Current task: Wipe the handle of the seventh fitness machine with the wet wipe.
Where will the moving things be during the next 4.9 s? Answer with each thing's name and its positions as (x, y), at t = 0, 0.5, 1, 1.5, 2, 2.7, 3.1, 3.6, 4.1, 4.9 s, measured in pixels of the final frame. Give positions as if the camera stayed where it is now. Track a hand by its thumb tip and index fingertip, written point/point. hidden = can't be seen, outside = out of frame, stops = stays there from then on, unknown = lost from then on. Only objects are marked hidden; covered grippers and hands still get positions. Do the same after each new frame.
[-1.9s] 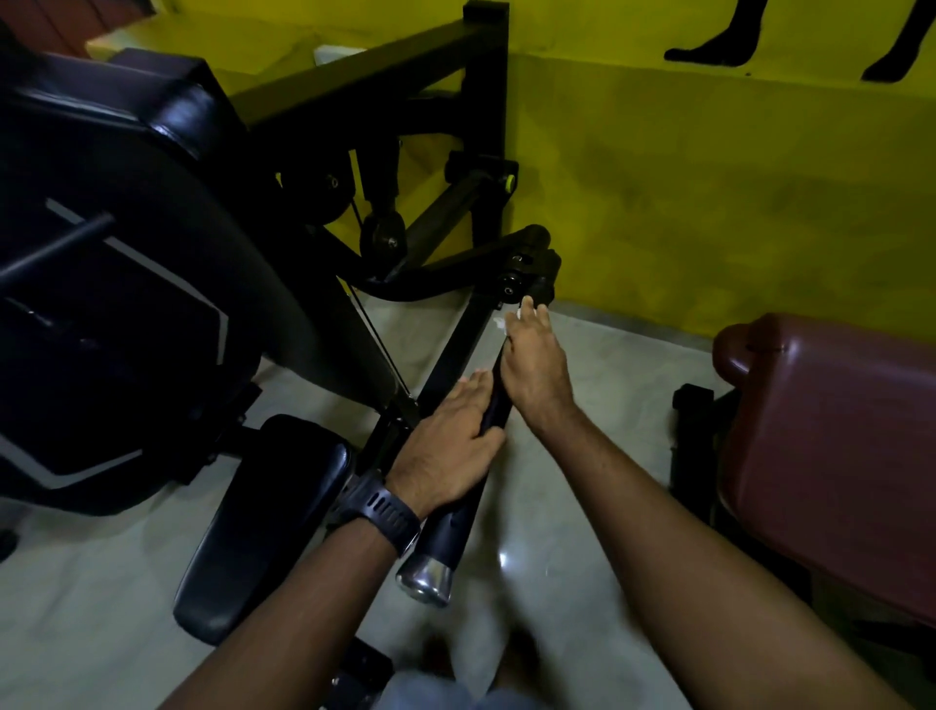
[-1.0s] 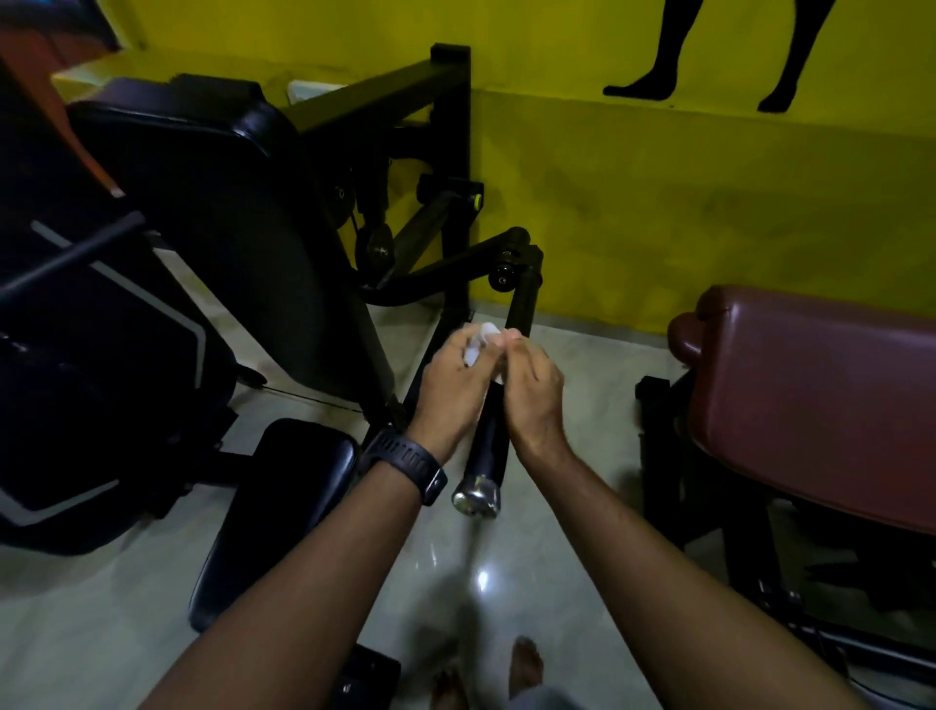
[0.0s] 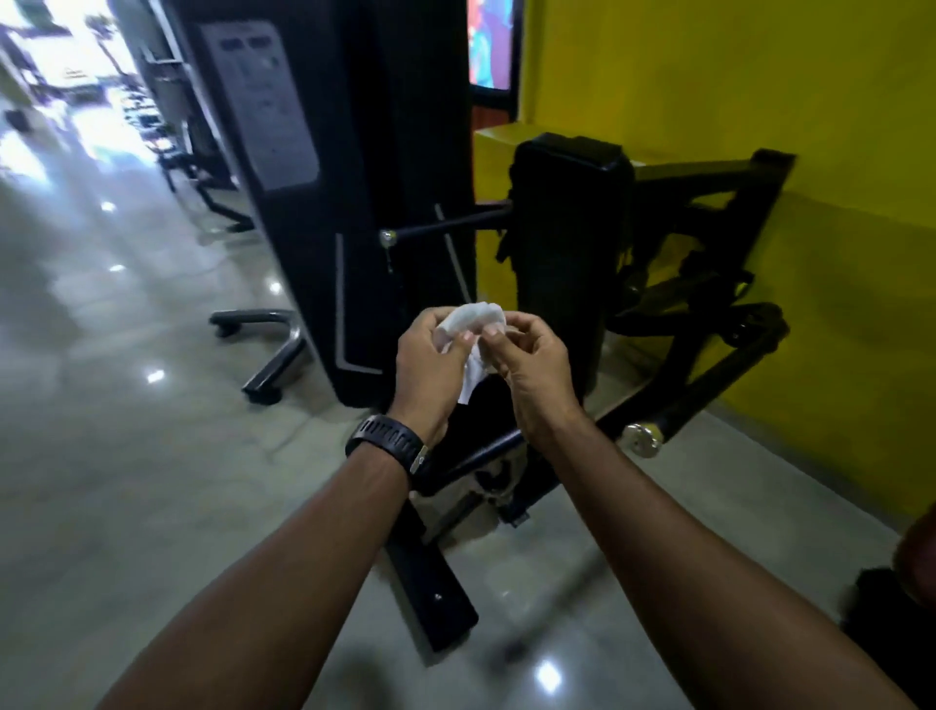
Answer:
white wet wipe: (471, 334) (204, 352) (179, 280) (307, 216) (395, 225) (411, 228) (412, 225) (408, 217) (412, 231) (417, 233)
left hand: (469, 328)/(470, 318) (171, 324)/(176, 324) (159, 265)/(162, 263) (293, 213)/(295, 208) (372, 236)/(379, 219) (377, 247)/(386, 218) (377, 253)/(382, 216) (379, 245)/(386, 216) (379, 249)/(387, 219) (376, 241)/(392, 222)
right hand: (485, 333)/(490, 324) (202, 325)/(213, 319) (199, 268)/(191, 266) (321, 215)/(322, 204) (403, 225)/(401, 218) (406, 226)/(415, 233) (403, 225)/(422, 224) (394, 223)/(408, 237) (408, 229)/(418, 235) (415, 231)/(407, 234)

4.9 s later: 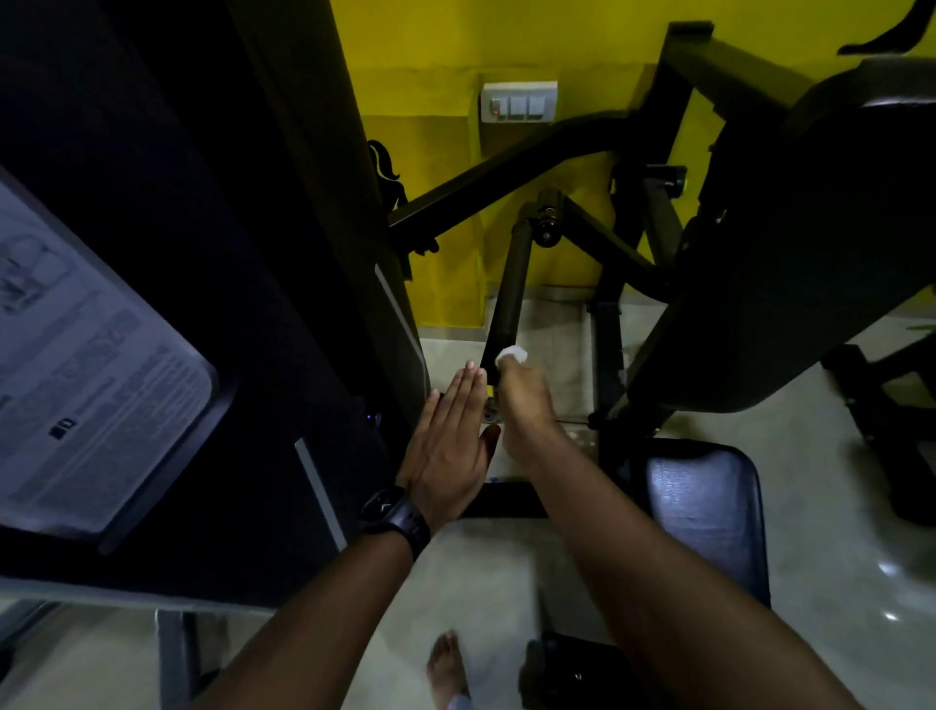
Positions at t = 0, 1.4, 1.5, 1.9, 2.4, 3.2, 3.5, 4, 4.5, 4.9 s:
white wet wipe: (512, 354) (518, 336) (481, 324) (479, 330) (493, 317) (516, 302) (504, 325) (511, 306) (501, 297) (493, 319)
left hand: (488, 427)/(480, 369) (488, 421)/(477, 365) (488, 421)/(473, 375) (492, 417)/(474, 367) (490, 410)/(479, 369) (493, 408)/(487, 367) (485, 414)/(487, 361) (490, 409)/(484, 371) (496, 399)/(483, 358) (493, 397)/(479, 356)
right hand: (506, 353)/(485, 365) (498, 360)/(494, 327) (480, 361)/(465, 332) (486, 343)/(479, 339) (484, 351)/(484, 348) (500, 338)/(501, 300) (508, 329)/(503, 318) (479, 335)/(484, 323) (485, 335)/(483, 326) (491, 323)/(497, 317)

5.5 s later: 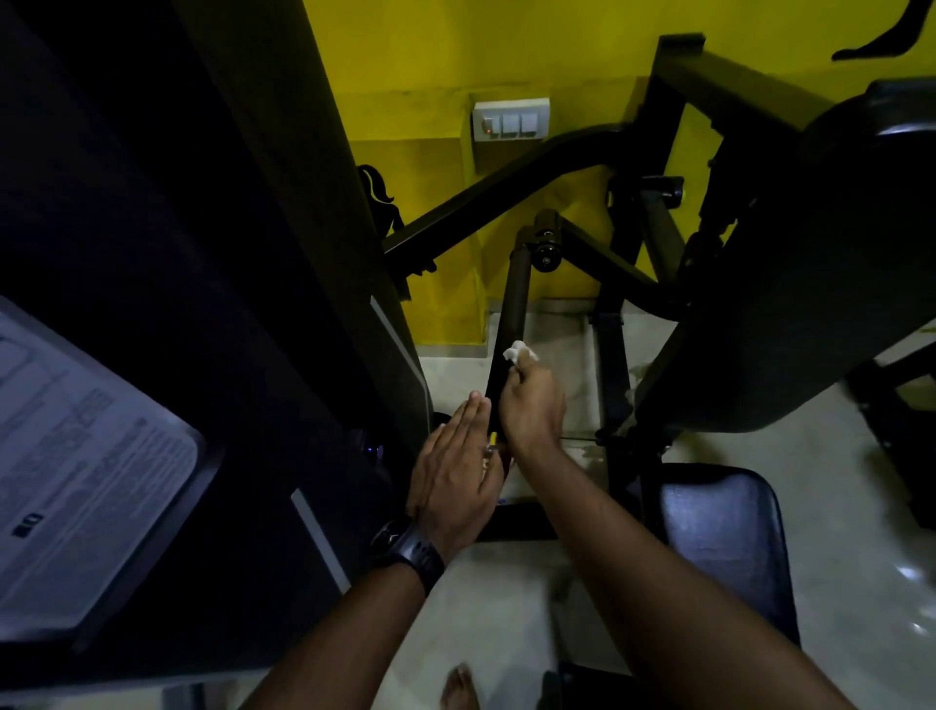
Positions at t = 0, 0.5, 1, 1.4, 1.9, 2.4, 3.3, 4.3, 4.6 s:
white wet wipe: (518, 351) (519, 343) (512, 325) (484, 339) (487, 329) (491, 321) (520, 333) (515, 323) (524, 332)
left hand: (494, 445)/(483, 395) (498, 442)/(484, 391) (499, 441)/(483, 391) (500, 442)/(486, 392) (507, 434)/(487, 384) (508, 427)/(489, 379) (504, 419)/(495, 372) (521, 418)/(502, 354) (517, 421)/(501, 351)
right hand: (519, 359)/(509, 353) (525, 339)/(511, 349) (510, 343)/(503, 341) (500, 361)/(488, 341) (491, 338)/(494, 336) (506, 338)/(496, 330) (504, 353)/(503, 325) (516, 323)/(507, 336) (517, 343)/(514, 328)

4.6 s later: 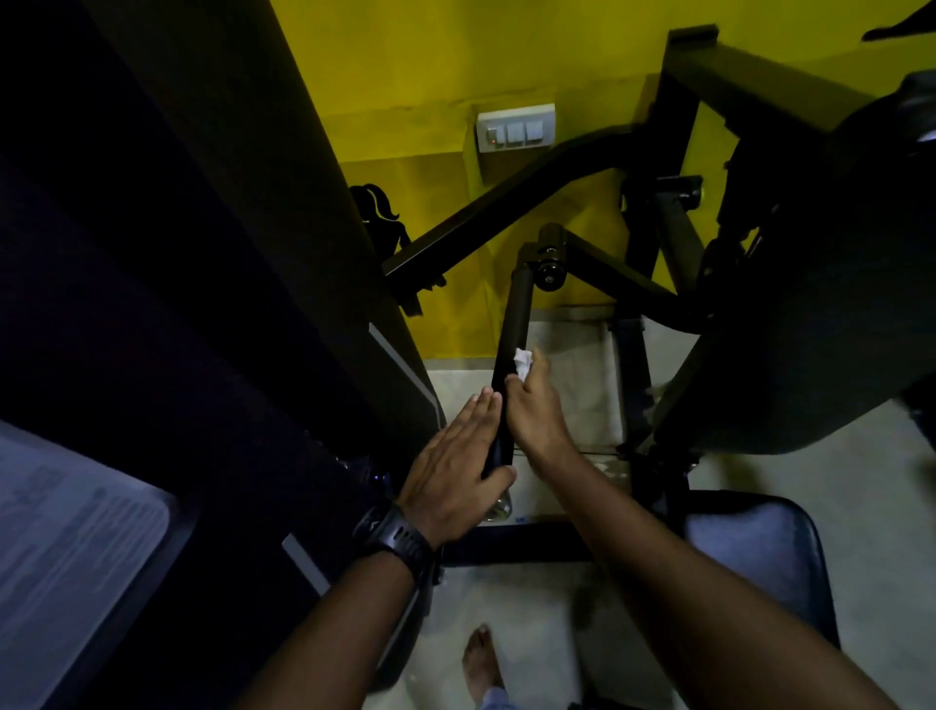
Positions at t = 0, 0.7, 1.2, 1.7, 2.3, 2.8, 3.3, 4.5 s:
white wet wipe: (522, 363) (510, 352) (497, 342) (485, 349) (526, 347) (530, 349) (524, 335) (495, 326)
left hand: (513, 466)/(495, 387) (506, 459)/(492, 387) (509, 453)/(493, 386) (503, 441)/(490, 376) (508, 431)/(497, 370) stops
right hand: (515, 376)/(512, 359) (503, 371)/(508, 342) (510, 362)/(486, 345) (503, 371)/(480, 361) (522, 354)/(505, 361) (529, 348)/(508, 361) (523, 339)/(507, 354) (530, 351)/(490, 328)

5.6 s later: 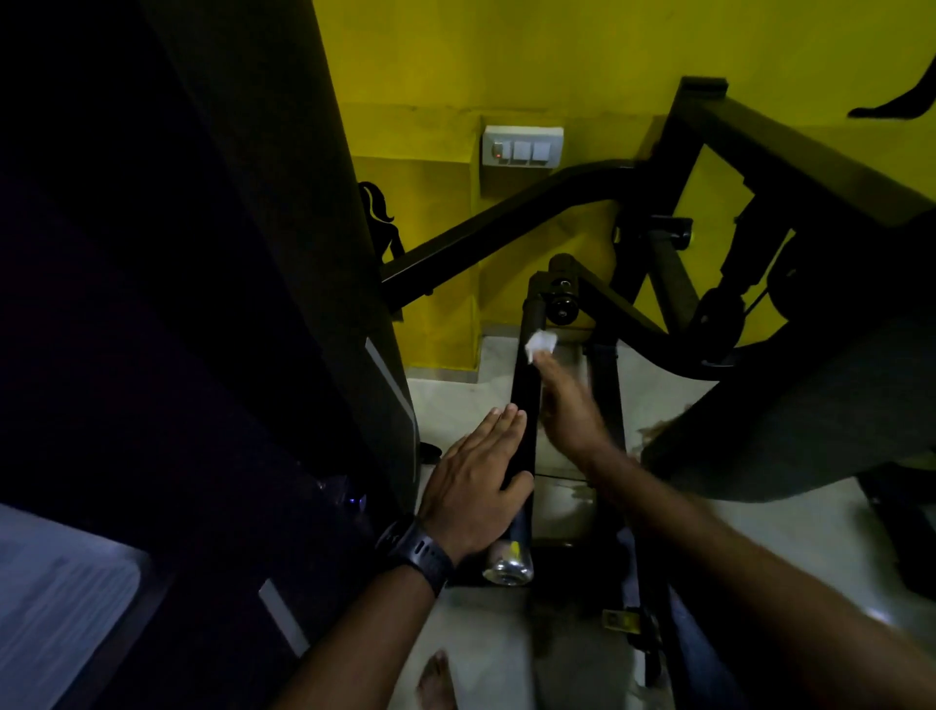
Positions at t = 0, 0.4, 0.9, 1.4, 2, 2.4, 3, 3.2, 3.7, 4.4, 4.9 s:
white wet wipe: (540, 344) (547, 363) (545, 361) (513, 346) (514, 332) (545, 335) (550, 364) (551, 342) (518, 337) (545, 310) (551, 327)
left hand: (527, 466)/(523, 401) (528, 464)/(525, 399) (530, 466)/(525, 400) (528, 456)/(525, 391) (531, 453)/(527, 389) (530, 450)/(526, 387) (533, 444)/(527, 381) (534, 444)/(528, 380) (534, 438)/(529, 375) stops
right hand: (554, 392)/(536, 348) (544, 386)/(528, 362) (536, 377)/(520, 381) (549, 370)/(508, 335) (546, 354)/(507, 327) (549, 378)/(532, 344) (548, 379)/(521, 376) (550, 362)/(529, 359) (556, 359)/(512, 327) (542, 349)/(536, 318) (547, 336)/(529, 338)

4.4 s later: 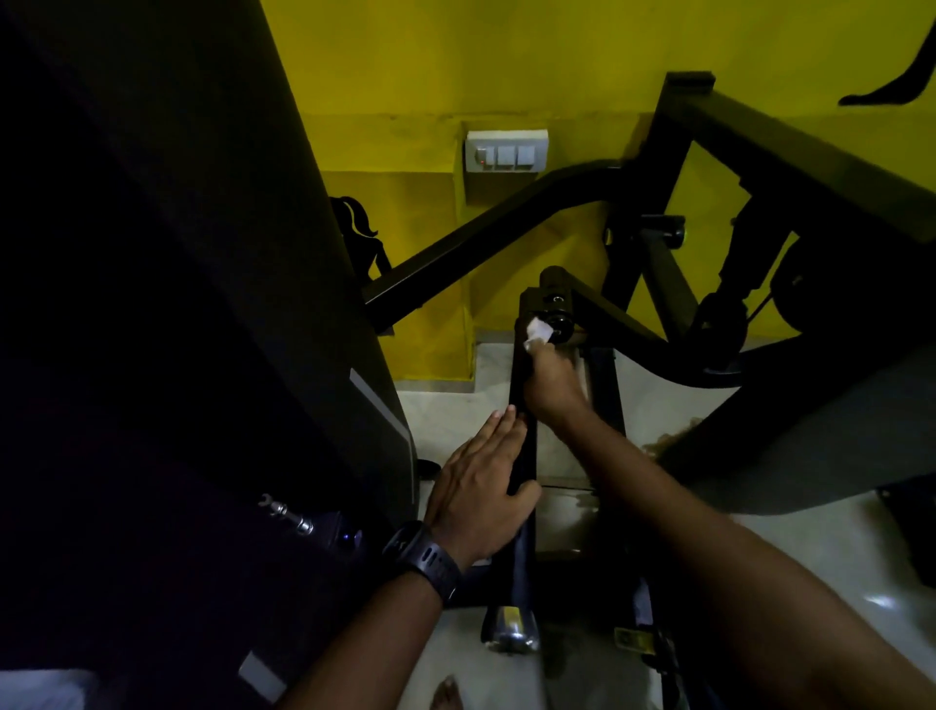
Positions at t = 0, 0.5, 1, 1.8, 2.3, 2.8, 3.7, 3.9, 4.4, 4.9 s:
white wet wipe: (538, 332) (545, 349) (545, 358) (508, 343) (504, 324) (546, 336) (501, 399) (506, 421) (529, 503) (515, 627)
left hand: (531, 475)/(522, 407) (533, 476)/(525, 404) (534, 465)/(525, 396) (533, 459)/(525, 393) (532, 454)/(524, 388) (533, 451)/(526, 386) (528, 461)/(516, 414) (513, 459)/(508, 421) (510, 475)/(507, 453) (474, 638)/(480, 620)
right hand: (537, 374)/(529, 340) (542, 360)/(522, 361) (545, 373)/(528, 368) (541, 361)/(503, 330) (543, 354)/(512, 314) (540, 353)/(533, 345) (518, 409)/(500, 404) (538, 422)/(506, 405) (533, 475)/(500, 454) (563, 643)/(544, 580)

